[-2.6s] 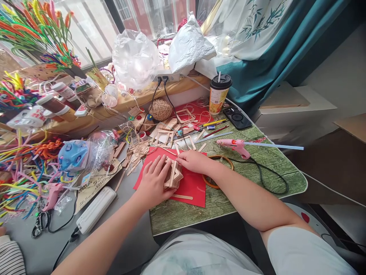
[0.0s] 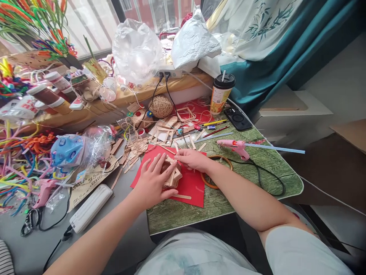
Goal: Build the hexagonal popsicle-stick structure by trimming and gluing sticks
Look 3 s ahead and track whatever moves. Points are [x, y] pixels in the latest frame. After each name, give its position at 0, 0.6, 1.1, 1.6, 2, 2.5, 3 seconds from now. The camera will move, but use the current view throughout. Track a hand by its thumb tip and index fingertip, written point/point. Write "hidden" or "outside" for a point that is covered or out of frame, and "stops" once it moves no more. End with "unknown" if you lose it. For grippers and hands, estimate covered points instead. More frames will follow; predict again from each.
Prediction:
left hand: [175, 189]/[176, 163] [170, 176]/[177, 163] [172, 178]/[173, 159] [172, 178]/[170, 158] [172, 178]/[173, 161] stops
right hand: [171, 157]/[178, 161] [173, 156]/[175, 158] [173, 173]/[173, 162] [172, 173]/[175, 169] [173, 166]/[177, 162] [180, 151]/[181, 155] [173, 164]/[172, 168]

